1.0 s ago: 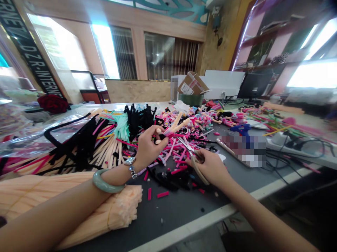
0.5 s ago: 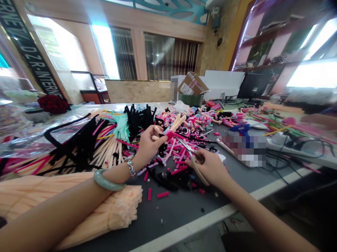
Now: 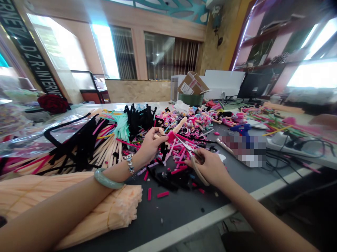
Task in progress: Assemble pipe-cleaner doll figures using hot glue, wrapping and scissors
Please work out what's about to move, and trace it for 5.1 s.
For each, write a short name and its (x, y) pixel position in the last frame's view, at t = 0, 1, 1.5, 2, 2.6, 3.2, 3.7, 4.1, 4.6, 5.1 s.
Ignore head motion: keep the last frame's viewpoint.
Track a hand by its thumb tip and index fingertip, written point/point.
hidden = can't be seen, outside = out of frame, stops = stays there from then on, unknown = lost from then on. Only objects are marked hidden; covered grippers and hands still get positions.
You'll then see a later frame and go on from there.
peach pipe-cleaner doll with pink dress: (172, 136) (173, 139) (174, 140) (174, 140) (174, 140) (174, 140) stops
metal scissors: (192, 154) (192, 155) (191, 154) (191, 154) (191, 153) (192, 154) (191, 154) (191, 154) (191, 155) (196, 146)
left hand: (170, 137)/(163, 133) (173, 141)/(168, 135) (172, 140)/(168, 135) (173, 141)/(168, 136) (172, 139)/(168, 135) (173, 139)/(168, 135) (173, 142)/(170, 137) (173, 142)/(169, 139) stops
right hand: (188, 161)/(200, 162) (189, 159)/(199, 163) (189, 160)/(201, 162) (189, 161)/(200, 161) (186, 161)/(197, 161) (185, 162)/(196, 159) (185, 161)/(196, 157) (185, 161)/(196, 159) (188, 159)/(196, 159) (191, 153)/(201, 156)

